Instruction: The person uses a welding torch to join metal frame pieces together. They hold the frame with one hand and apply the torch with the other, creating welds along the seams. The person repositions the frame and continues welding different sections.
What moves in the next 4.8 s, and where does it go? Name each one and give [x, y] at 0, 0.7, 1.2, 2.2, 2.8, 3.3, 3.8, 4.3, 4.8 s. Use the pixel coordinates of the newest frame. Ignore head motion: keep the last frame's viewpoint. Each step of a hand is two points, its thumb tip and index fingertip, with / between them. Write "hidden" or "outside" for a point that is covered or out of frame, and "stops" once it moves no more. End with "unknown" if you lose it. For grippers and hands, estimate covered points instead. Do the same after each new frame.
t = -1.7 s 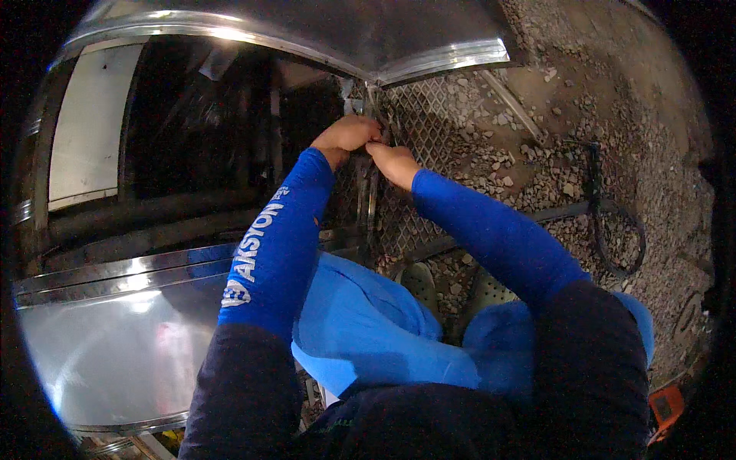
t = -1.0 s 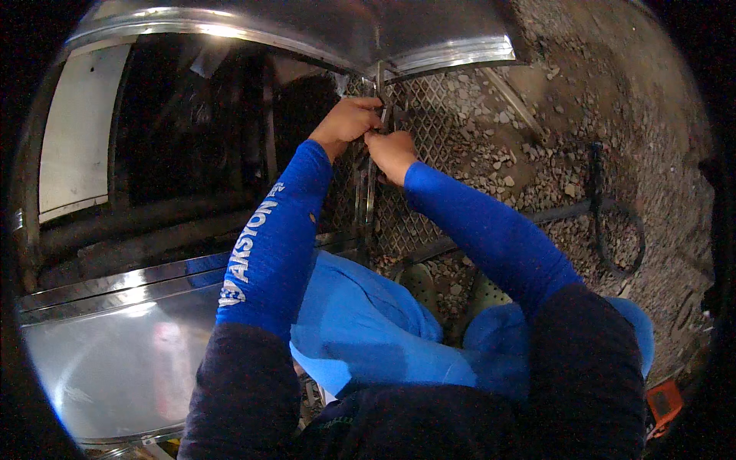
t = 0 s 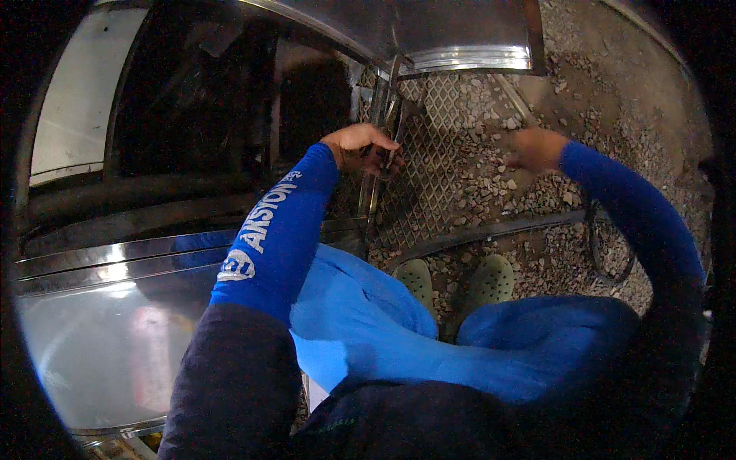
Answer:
black TIG welding torch: hidden [595, 189] [516, 122] [424, 79] [431, 80] [434, 78] [459, 103] [511, 106] [505, 106]
locking C-clamp pliers: [392, 115] [391, 117] [393, 118] [396, 116] [400, 111] [396, 115] [409, 119] [421, 121] [435, 117]
left hand: [400, 144]/[402, 155] [402, 149]/[401, 160] [399, 158]/[400, 163] [407, 153]/[404, 166] [406, 154]/[407, 157] [402, 157]/[402, 169] [405, 163]/[405, 165] [425, 157]/[429, 161] [432, 162]/[440, 166]
right hand: [509, 160]/[522, 151] [587, 201]/[601, 197] [524, 125]/[525, 139] [433, 67]/[457, 94] [434, 73]/[463, 97] [441, 65]/[464, 90] [462, 107]/[473, 130] [511, 112]/[508, 134] [504, 114]/[503, 138]

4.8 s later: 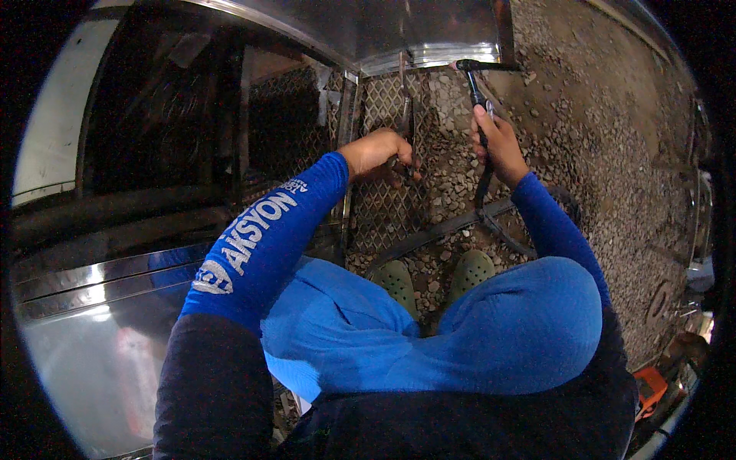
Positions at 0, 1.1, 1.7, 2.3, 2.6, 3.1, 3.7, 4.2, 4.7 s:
black TIG welding torch: [478, 100] [454, 88] [434, 79] [432, 81] [427, 77] [442, 86] [437, 70] stops
right hand: [477, 108]/[477, 132] [456, 78]/[452, 105] [428, 66]/[454, 99] [429, 74]/[451, 110] [425, 71]/[451, 109] [434, 75]/[447, 104] [431, 63]/[455, 93] [431, 61]/[462, 91] [427, 56]/[452, 95]

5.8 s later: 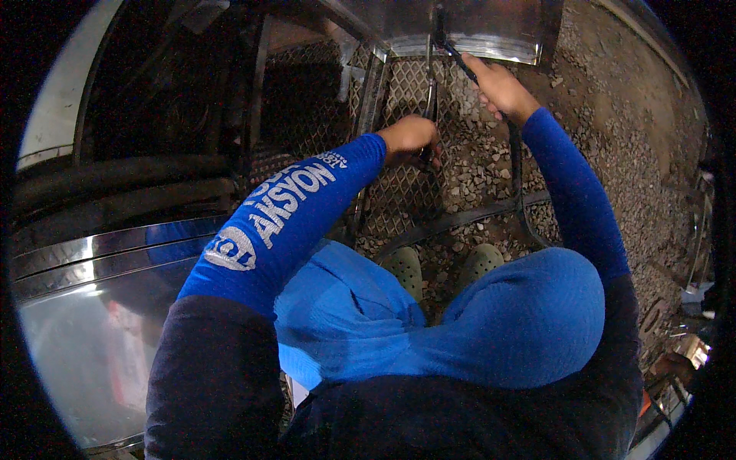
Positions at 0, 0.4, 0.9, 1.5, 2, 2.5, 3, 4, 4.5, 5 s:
black TIG welding torch: [466, 68] [466, 69] [466, 71] [469, 71] [479, 72] [515, 84] [522, 97] [501, 71] stops
locking C-clamp pliers: [431, 97] [433, 96] [432, 96] [436, 97] [431, 97] [437, 101] [459, 103] stops
left hand: [431, 149]/[438, 151] [432, 148]/[439, 156] [430, 149]/[434, 155] [438, 146]/[442, 150] [434, 146]/[436, 153] [429, 155]/[436, 151] [459, 150]/[458, 155] [453, 155]/[456, 157] [447, 154]/[449, 156] [453, 151]/[448, 154]
right hand: [464, 55]/[480, 92] [467, 55]/[484, 96] [465, 59]/[482, 94] [464, 59]/[480, 90] [480, 59]/[483, 92] [522, 75]/[511, 97] [528, 90]/[517, 116] [495, 54]/[510, 90] [497, 62]/[506, 96] [497, 61]/[509, 95]

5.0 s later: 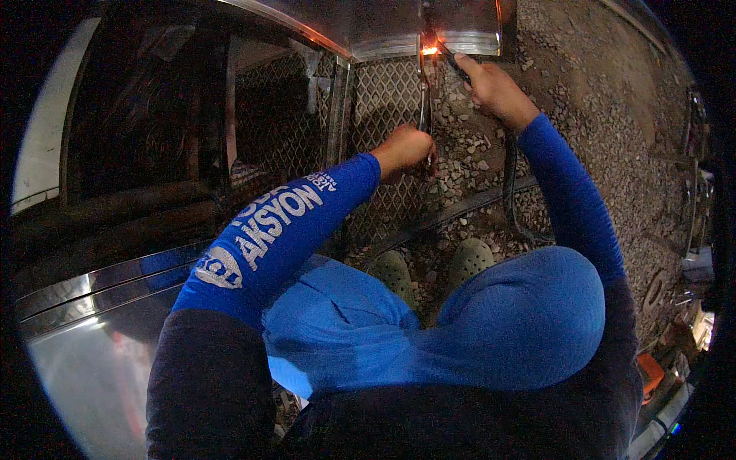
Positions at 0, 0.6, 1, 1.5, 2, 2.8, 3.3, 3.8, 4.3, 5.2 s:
black TIG welding torch: [461, 71] [498, 78] [536, 95] [520, 86] [494, 75] [491, 76] [510, 77] [577, 80] [547, 30] [524, 27]
locking C-clamp pliers: [425, 105] [428, 102] [440, 106] [448, 109] [450, 107] [451, 107] [452, 106] [449, 109] [451, 110] [379, 174]
left hand: [428, 152]/[423, 155] [431, 150]/[436, 155] [448, 157]/[445, 159] [457, 152]/[452, 155] [459, 148]/[443, 155] [463, 147]/[455, 158] [463, 150]/[448, 157] [457, 154]/[452, 160] [449, 161]/[452, 161] [396, 212]/[416, 214]
right hand: [458, 57]/[475, 89] [507, 66]/[501, 94] [547, 86]/[536, 118] [533, 82]/[523, 105] [496, 65]/[506, 98] [495, 67]/[496, 102] [513, 78]/[506, 92] [533, 71]/[544, 70] [517, 25]/[524, 13] [500, 28]/[519, 20]

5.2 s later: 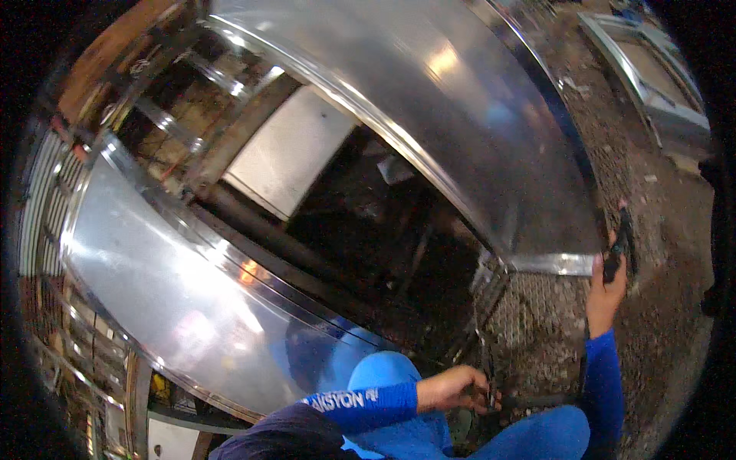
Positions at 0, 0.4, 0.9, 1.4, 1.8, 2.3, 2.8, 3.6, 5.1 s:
black TIG welding torch: [615, 253] [605, 256] [602, 263] [608, 227] [564, 76] outside outside outside [155, 4]
locking C-clamp pliers: [486, 359] [505, 356] [510, 359] [494, 403] [274, 252] [95, 204] [113, 105] outside outside
left hand: [485, 386]/[498, 392] [498, 382]/[513, 387] [504, 392]/[510, 397] [475, 445]/[493, 423] [192, 373]/[279, 358] [46, 265]/[77, 249] [64, 138]/[100, 120] unknown
right hand: [597, 259]/[614, 245] [592, 256]/[602, 248] [585, 265]/[599, 253] [588, 223]/[588, 225] [524, 57]/[539, 77] outside outside outside outside/[145, 15]

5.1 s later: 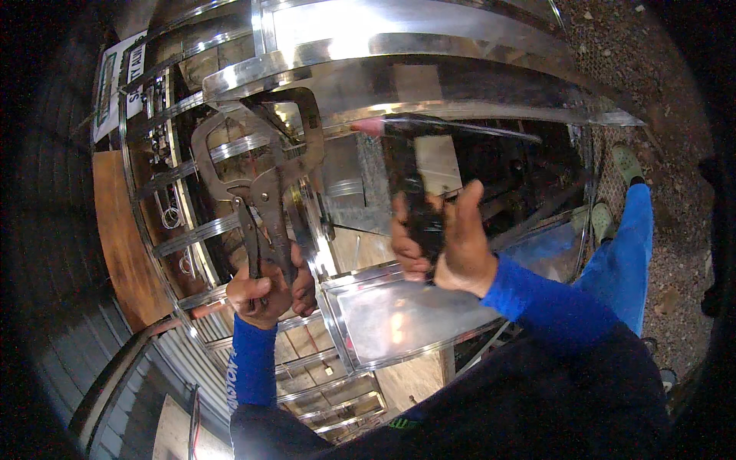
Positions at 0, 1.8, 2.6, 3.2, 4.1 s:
black TIG welding torch: [419, 207] [308, 184] [329, 188] [339, 170] [339, 169]
locking C-clamp pliers: [262, 187] [252, 198] [261, 206] [276, 197] [272, 198]
left hand: [259, 290]/[296, 254] [257, 291]/[289, 237] [261, 306]/[311, 247] [272, 291]/[314, 234] [279, 292]/[310, 232]
right hand: [470, 181]/[402, 220] [337, 152]/[286, 202] [357, 152]/[305, 198] [371, 128]/[325, 179] [369, 127]/[325, 182]

